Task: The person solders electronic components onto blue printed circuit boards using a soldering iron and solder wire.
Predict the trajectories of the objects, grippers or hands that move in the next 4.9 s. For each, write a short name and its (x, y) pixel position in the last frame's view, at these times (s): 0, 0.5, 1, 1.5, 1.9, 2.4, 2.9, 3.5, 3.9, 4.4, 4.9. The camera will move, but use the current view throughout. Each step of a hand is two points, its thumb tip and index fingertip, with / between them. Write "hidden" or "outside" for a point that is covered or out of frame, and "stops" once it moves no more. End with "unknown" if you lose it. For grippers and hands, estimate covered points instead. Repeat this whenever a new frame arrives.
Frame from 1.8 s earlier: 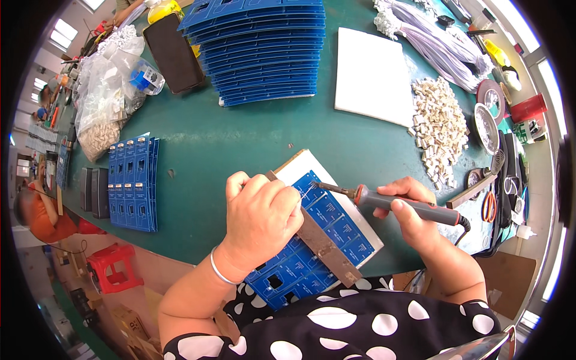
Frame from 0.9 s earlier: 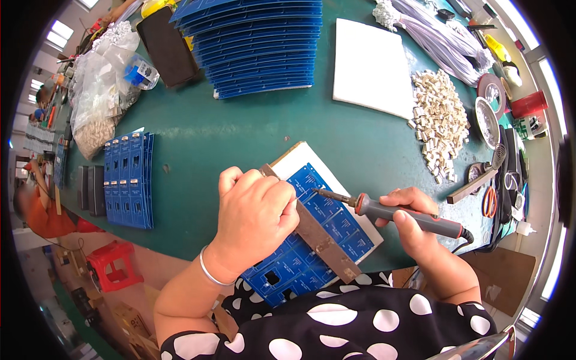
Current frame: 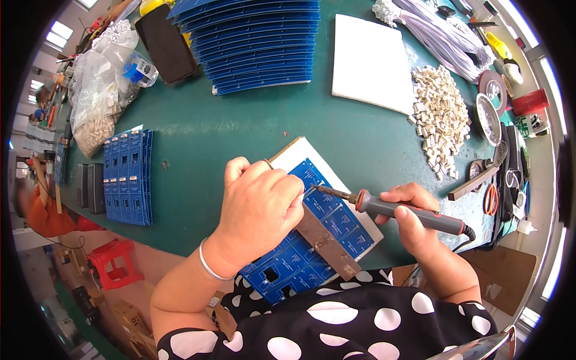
grey and red soldering iron: (390, 210) (407, 212) (401, 218) (400, 216) (402, 220) (404, 223) (401, 217) (393, 220) (425, 206) (442, 189) (420, 222)
short piece of solder wire: (308, 191) (314, 190) (323, 197) (322, 197) (327, 198) (329, 201) (376, 245) (352, 233) (337, 225) (318, 215) (317, 215)
left hand: (291, 195)/(291, 198) (297, 201)/(296, 205) (308, 201)/(306, 205) (310, 201)/(306, 205) (316, 203)/(314, 205) (318, 204)/(314, 206) (361, 254)/(363, 250) (363, 256)/(365, 252) (319, 235)/(317, 231) (300, 221)/(300, 221) (295, 224)/(298, 224)
right hand: (395, 210)/(384, 200) (418, 215)/(403, 203) (406, 221)/(394, 210) (403, 218)/(394, 207) (406, 220)/(396, 210) (409, 225)/(398, 214) (391, 254)/(404, 219) (376, 244)/(396, 229) (414, 223)/(423, 217) (459, 193)/(443, 176) (428, 224)/(419, 212)

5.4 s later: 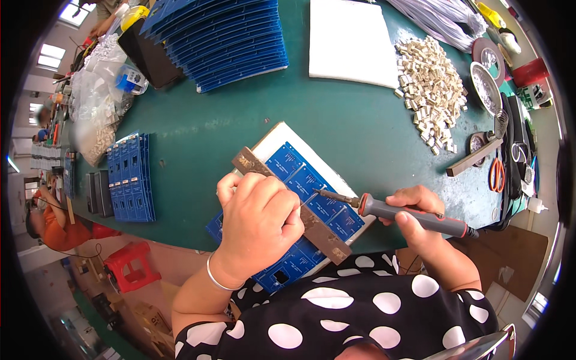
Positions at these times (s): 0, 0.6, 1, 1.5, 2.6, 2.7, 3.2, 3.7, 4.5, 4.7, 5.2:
grey and red soldering iron: (393, 212) (391, 211) (396, 212) (410, 222) (406, 216) (406, 217) (417, 230) (408, 230) (418, 232) (426, 235) (420, 241)
short piece of solder wire: (308, 199) (307, 197) (312, 197) (331, 206) (328, 197) (330, 198) (327, 211) (333, 214) (323, 218) (336, 221) (350, 223)
left hand: (286, 209)/(289, 211) (287, 203)/(289, 205) (292, 204)/(295, 207) (308, 210)/(312, 213) (312, 202)/(314, 203) (314, 202)/(316, 203) (311, 214)/(316, 218) (317, 218)/(318, 224) (307, 224)/(311, 216) (322, 227)/(326, 227) (333, 226)/(338, 230)
right hand: (396, 215)/(392, 202) (392, 213)/(388, 201) (397, 214)/(393, 201) (414, 224)/(409, 212) (406, 218)/(400, 206) (407, 218)/(402, 207) (421, 231)/(416, 219) (411, 231)/(404, 220) (418, 235)/(413, 222) (430, 237)/(424, 225) (421, 242)/(417, 232)

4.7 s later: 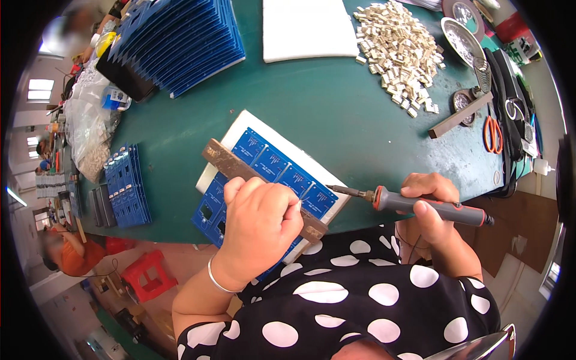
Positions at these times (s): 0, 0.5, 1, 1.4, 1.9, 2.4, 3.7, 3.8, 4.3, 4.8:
grey and red soldering iron: (409, 205) (405, 213) (401, 208) (404, 208) (409, 217) (406, 219) (410, 212) (421, 207) (479, 128) (474, 113)
short piece of solder wire: (305, 199) (323, 199) (320, 194) (310, 187) hidden hidden hidden hidden hidden hidden
left hand: (292, 207)/(293, 205) (306, 205)/(309, 208) (304, 199)/(306, 202) (291, 196)/(297, 190) (305, 214)/(308, 213) (309, 213)/(312, 215) (171, 205)/(171, 202) (144, 215)/(144, 214) (116, 218)/(136, 223) (151, 232)/(168, 237)
right hand: (413, 206)/(406, 195) (405, 214)/(400, 203) (401, 210)/(395, 199) (403, 210)/(398, 199) (412, 219)/(406, 209) (406, 221)/(400, 210) (409, 215)/(403, 201) (428, 208)/(418, 195) (494, 149)/(486, 138) (486, 140)/(473, 126)

